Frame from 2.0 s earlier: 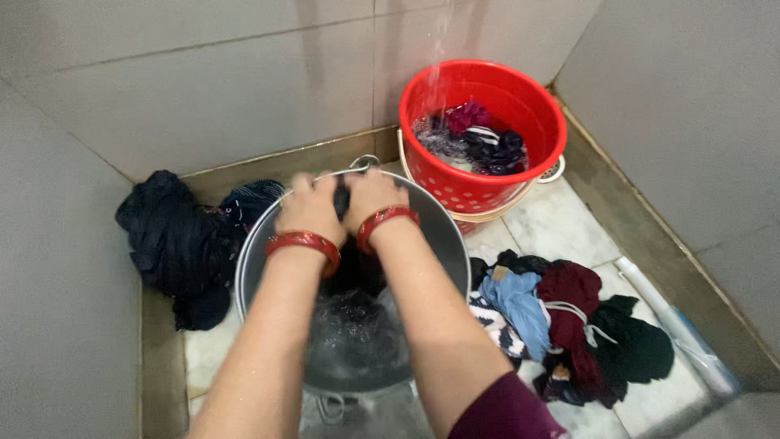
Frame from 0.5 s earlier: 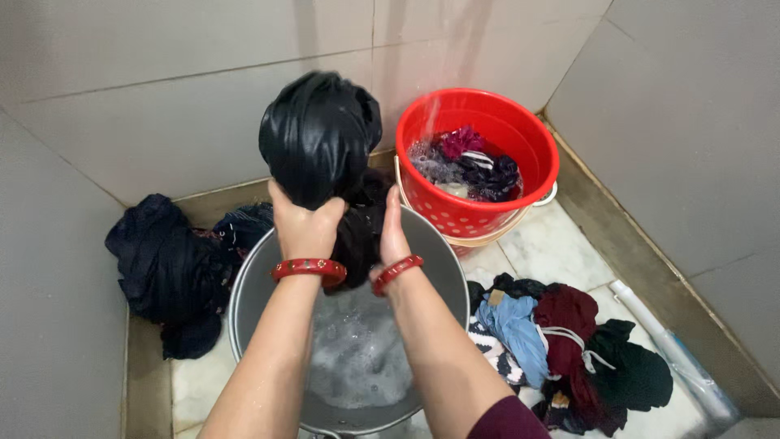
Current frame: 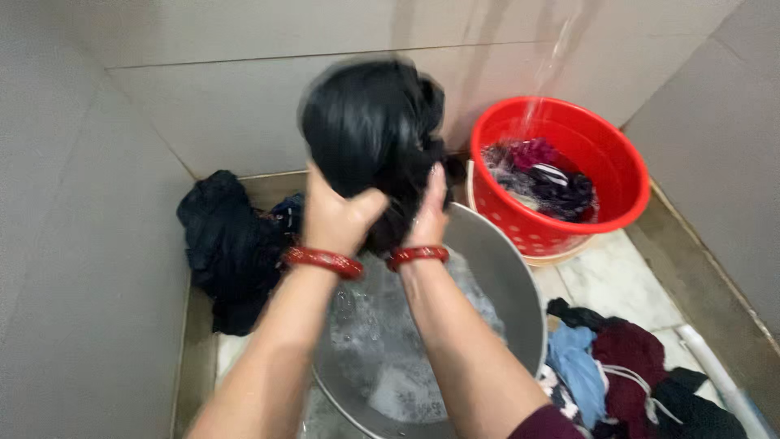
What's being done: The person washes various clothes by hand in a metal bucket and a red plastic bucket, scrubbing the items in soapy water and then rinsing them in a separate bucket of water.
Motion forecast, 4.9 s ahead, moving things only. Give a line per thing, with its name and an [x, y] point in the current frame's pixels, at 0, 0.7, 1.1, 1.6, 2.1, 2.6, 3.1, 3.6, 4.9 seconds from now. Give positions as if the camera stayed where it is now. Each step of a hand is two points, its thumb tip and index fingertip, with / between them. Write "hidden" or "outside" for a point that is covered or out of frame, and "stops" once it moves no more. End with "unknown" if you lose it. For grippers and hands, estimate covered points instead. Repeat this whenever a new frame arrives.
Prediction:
black garment: [375, 140] [243, 218] stops
light blue garment: [576, 370] [576, 370] [576, 370] [568, 333] [639, 271] [404, 305] [387, 290] [425, 268] [431, 277]
left hand: [376, 191]/[341, 141] [427, 180]/[408, 133] [586, 300]/[592, 274] [553, 356]/[540, 317] [539, 199]/[534, 209] [379, 295]/[364, 259] [372, 327]/[371, 310] [368, 253]/[354, 245] [359, 234]/[354, 198]
right hand: [442, 169]/[412, 168] [441, 167]/[436, 159] [598, 291]/[600, 279] [547, 356]/[551, 335] [710, 265]/[680, 218] [429, 286]/[424, 277] [409, 317]/[403, 300] [472, 235]/[481, 222] [495, 208]/[506, 196]

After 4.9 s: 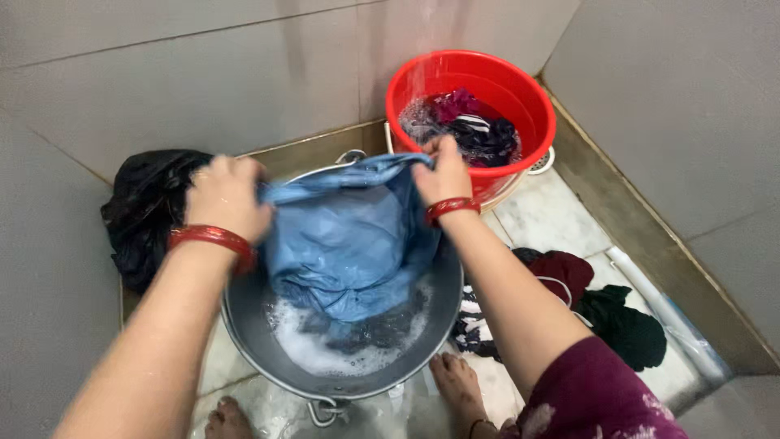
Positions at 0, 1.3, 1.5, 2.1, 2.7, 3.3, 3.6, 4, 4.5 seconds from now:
light blue garment: [347, 238] [315, 293] [262, 301] [328, 296] [343, 349] [311, 118] [341, 175] [362, 251] [339, 239]
left hand: [272, 208]/[260, 172] [297, 217]/[285, 184] [234, 169]/[217, 138] [245, 197]/[237, 161] [303, 143]/[239, 81] outside outside [340, 291]/[336, 292] [334, 188]/[328, 185]
right hand: [413, 165]/[423, 151] [348, 216]/[326, 169] [319, 247]/[324, 220] [383, 170]/[385, 145] outside outside outside [368, 319]/[371, 291] [358, 210]/[366, 204]

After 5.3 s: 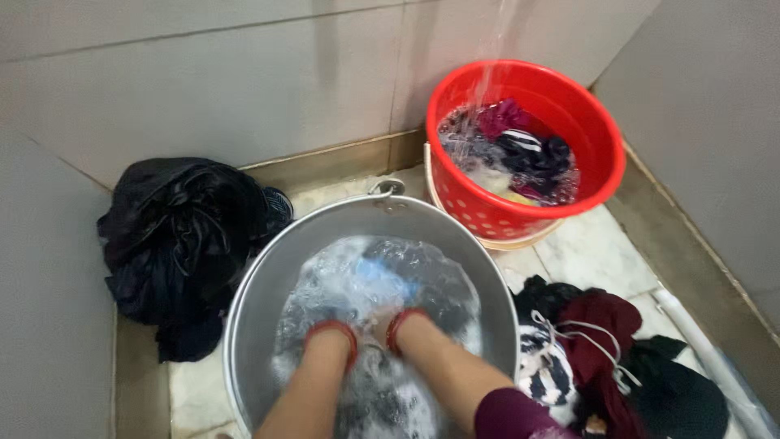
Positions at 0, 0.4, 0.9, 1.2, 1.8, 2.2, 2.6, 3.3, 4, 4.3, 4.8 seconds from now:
light blue garment: [380, 283] [365, 261] [371, 233] [334, 323] [322, 243] [338, 253] [341, 224] [347, 169] [196, 119] [76, 190] hidden
left hand: [365, 324]/[350, 314] [364, 255]/[355, 235] [344, 237]/[332, 252] [360, 310]/[336, 279] [315, 264]/[311, 204] [334, 262]/[317, 223] [358, 306]/[351, 289] [340, 229]/[315, 198] [135, 154]/[130, 135] [209, 151]/[141, 113] [561, 288]/[559, 271]
right hand: [380, 347]/[378, 320] [363, 263]/[367, 256] [410, 141]/[432, 104] [373, 300]/[372, 233] [357, 264]/[348, 204] [367, 252]/[349, 210] [372, 347]/[376, 327] [374, 138]/[380, 121] [324, 155]/[321, 167] [322, 158]/[331, 152] [523, 286]/[534, 279]

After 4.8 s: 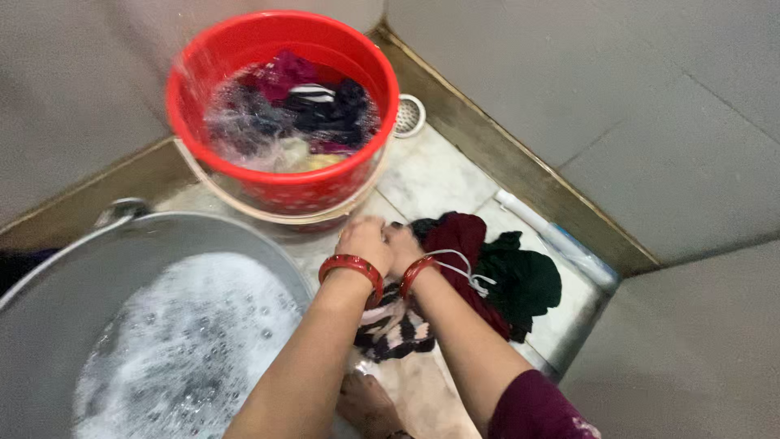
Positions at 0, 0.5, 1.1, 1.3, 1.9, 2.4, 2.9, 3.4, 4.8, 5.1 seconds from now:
navy and white striped knit garment: [392, 323] [404, 261] [81, 316] [152, 384] [129, 374] [162, 306] [149, 327] [11, 392] [198, 339] [187, 326]
left hand: [386, 235]/[382, 219] [379, 235]/[363, 219] [48, 313]/[80, 289] [78, 338]/[36, 316] [201, 339]/[184, 332] [182, 343]/[159, 298] [137, 319]/[140, 306] outside [200, 360]/[189, 351] [196, 327]/[192, 318]
right hand: [367, 243]/[380, 231] [415, 261]/[420, 244] [142, 266]/[140, 236] [198, 287]/[206, 246] [115, 347]/[133, 316] [216, 329]/[193, 297] [179, 302]/[175, 298] [120, 269]/[108, 240] [228, 343]/[218, 322] [192, 355]/[185, 331]

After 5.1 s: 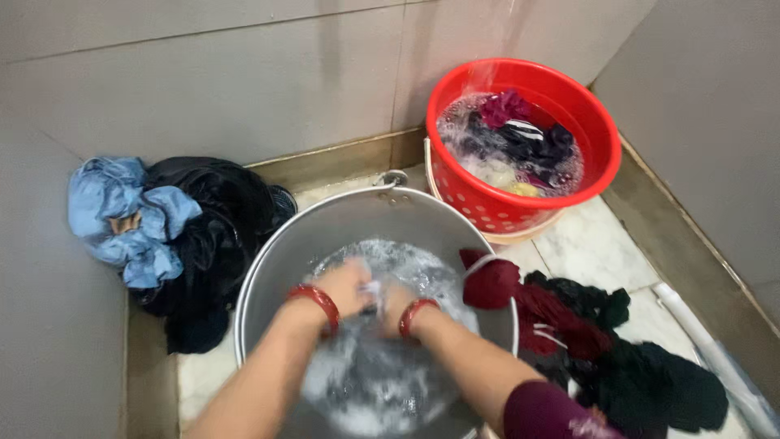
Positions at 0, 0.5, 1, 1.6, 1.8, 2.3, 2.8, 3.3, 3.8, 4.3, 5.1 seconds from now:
navy and white striped knit garment: [372, 293] [372, 186] [376, 192] [403, 168] [384, 173] [190, 200] [218, 382] stops
maroon garment: [524, 305] [524, 305] [524, 305] [524, 305] [524, 305] [524, 305] [524, 305] [536, 314] [669, 208] [392, 263] [460, 273]
small light grey cloth: hidden hidden hidden hidden hidden hidden hidden hidden [701, 140] [350, 190] [413, 347]
left hand: [376, 296]/[371, 288] [366, 256]/[326, 215] [393, 210]/[357, 165] [394, 227]/[358, 184] [376, 210]/[332, 176] [170, 250]/[116, 201] [430, 218]/[431, 185] [502, 279]/[504, 266] [591, 241]/[564, 158] [317, 266]/[286, 187] [370, 357]/[353, 326]
right hand: [358, 317]/[355, 295] [400, 146]/[395, 135] [352, 220]/[382, 179] [402, 163]/[408, 145] [405, 168]/[406, 162] [242, 208]/[248, 218] [429, 228]/[416, 215] [472, 329]/[492, 279] [722, 162]/[685, 139] [438, 201]/[433, 175] [415, 319]/[412, 286]

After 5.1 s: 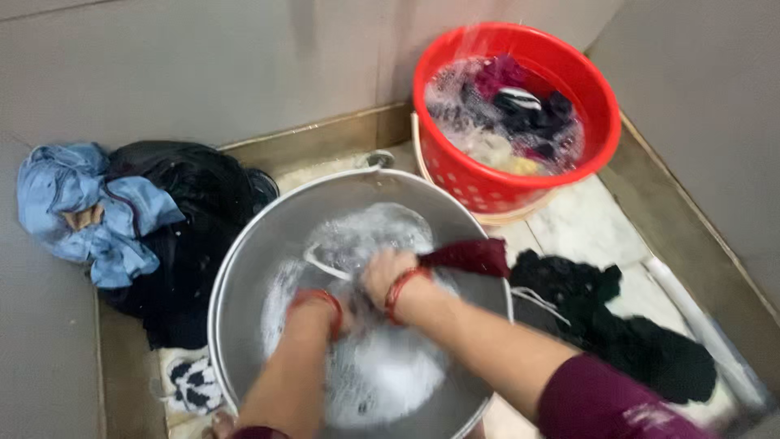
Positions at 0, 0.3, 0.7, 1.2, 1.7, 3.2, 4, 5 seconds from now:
maroon garment: [445, 260] [347, 323] [325, 299] [323, 292] [369, 363] [344, 287] [350, 303] [319, 225]
small light grey cloth: [382, 387] [408, 438] [408, 438] [362, 323] [340, 269] [467, 87] stops
left hand: [354, 348]/[336, 315] [353, 273]/[321, 232] [328, 272]/[270, 217] [361, 341]/[347, 311] [312, 240]/[311, 263] [367, 340]/[357, 282] [331, 239]/[315, 199] [358, 283]/[298, 176]
right hand: [400, 307]/[397, 272] [412, 214]/[416, 195] [344, 249]/[328, 188] [389, 319]/[377, 295] [360, 211]/[341, 209] [370, 314]/[375, 295] [368, 282]/[369, 221] [366, 200]/[336, 149]

